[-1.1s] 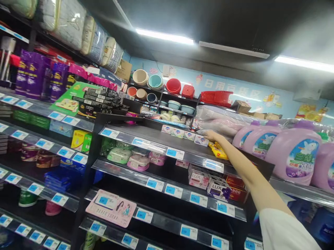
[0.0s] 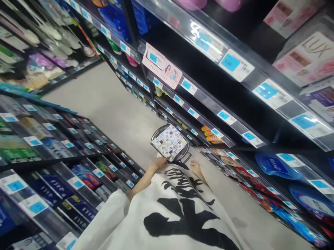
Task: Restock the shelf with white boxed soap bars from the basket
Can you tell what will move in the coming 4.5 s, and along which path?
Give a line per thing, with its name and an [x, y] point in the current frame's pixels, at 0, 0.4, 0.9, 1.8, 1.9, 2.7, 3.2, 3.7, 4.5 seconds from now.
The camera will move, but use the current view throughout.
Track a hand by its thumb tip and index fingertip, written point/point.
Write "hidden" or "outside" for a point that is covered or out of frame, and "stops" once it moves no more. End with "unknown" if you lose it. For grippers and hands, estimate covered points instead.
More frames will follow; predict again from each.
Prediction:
white soap box with blue logo: hidden hidden hidden [179, 165] [177, 167] [158, 157] [149, 154] [148, 156] [136, 159]
left hand: [167, 164]/[168, 162] [164, 169]/[166, 168] [160, 177]/[162, 178] [156, 174]/[157, 176] [155, 172]/[157, 173] [151, 154]/[154, 152] [141, 156]/[144, 146] [140, 157]/[144, 146] [131, 152]/[143, 151]
right hand: [192, 165]/[189, 162] [190, 160]/[191, 155] [184, 151]/[180, 146] [179, 167]/[184, 166] [177, 170]/[182, 168] [157, 164]/[162, 158] [150, 165]/[157, 149] [149, 165]/[156, 149] [133, 166]/[135, 146]

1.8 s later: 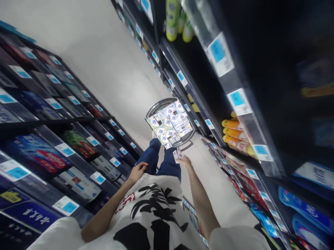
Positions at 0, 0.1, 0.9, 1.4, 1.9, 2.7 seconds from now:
white soap box with blue logo: [177, 156] [173, 159] [149, 155] [128, 172] [123, 179] [91, 190]
left hand: [146, 166]/[147, 165] [145, 164]/[147, 163] [138, 152]/[146, 143] [107, 179]/[123, 147] [100, 188]/[120, 150] [85, 165]/[116, 163]
right hand: [177, 160]/[182, 158] [174, 163]/[179, 161] [146, 165]/[155, 155] [125, 196]/[146, 163] [120, 204]/[143, 170] [80, 206]/[55, 200]

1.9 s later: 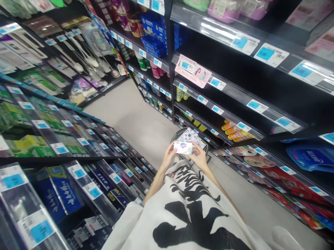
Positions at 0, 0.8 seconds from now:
white soap box with blue logo: [183, 147] [174, 150]
left hand: [177, 148]/[176, 140] [168, 144]/[177, 144]
right hand: [186, 155]/[190, 141] [173, 155]/[176, 135]

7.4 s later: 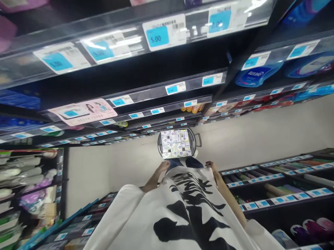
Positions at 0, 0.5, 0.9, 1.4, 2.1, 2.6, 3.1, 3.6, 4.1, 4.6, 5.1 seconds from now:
white soap box with blue logo: hidden hidden hidden [175, 137] [175, 137] [175, 137] [178, 140] [198, 156] [194, 156] [193, 158] [202, 161]

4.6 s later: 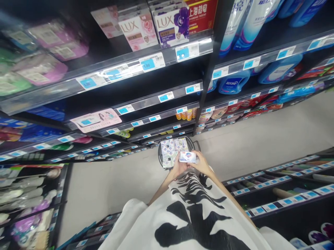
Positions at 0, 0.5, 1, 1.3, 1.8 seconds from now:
white soap box with blue logo: [188, 157] [196, 158] [199, 157] [198, 156] [190, 151]
left hand: [180, 151]/[191, 153] [197, 169]/[192, 149] [197, 170]/[196, 152] [192, 156]/[194, 150] [183, 147]/[193, 148]
right hand: [189, 163]/[191, 152] [193, 164]/[196, 152] [195, 162]/[199, 150] [195, 159]/[196, 149] [190, 156]/[191, 143]

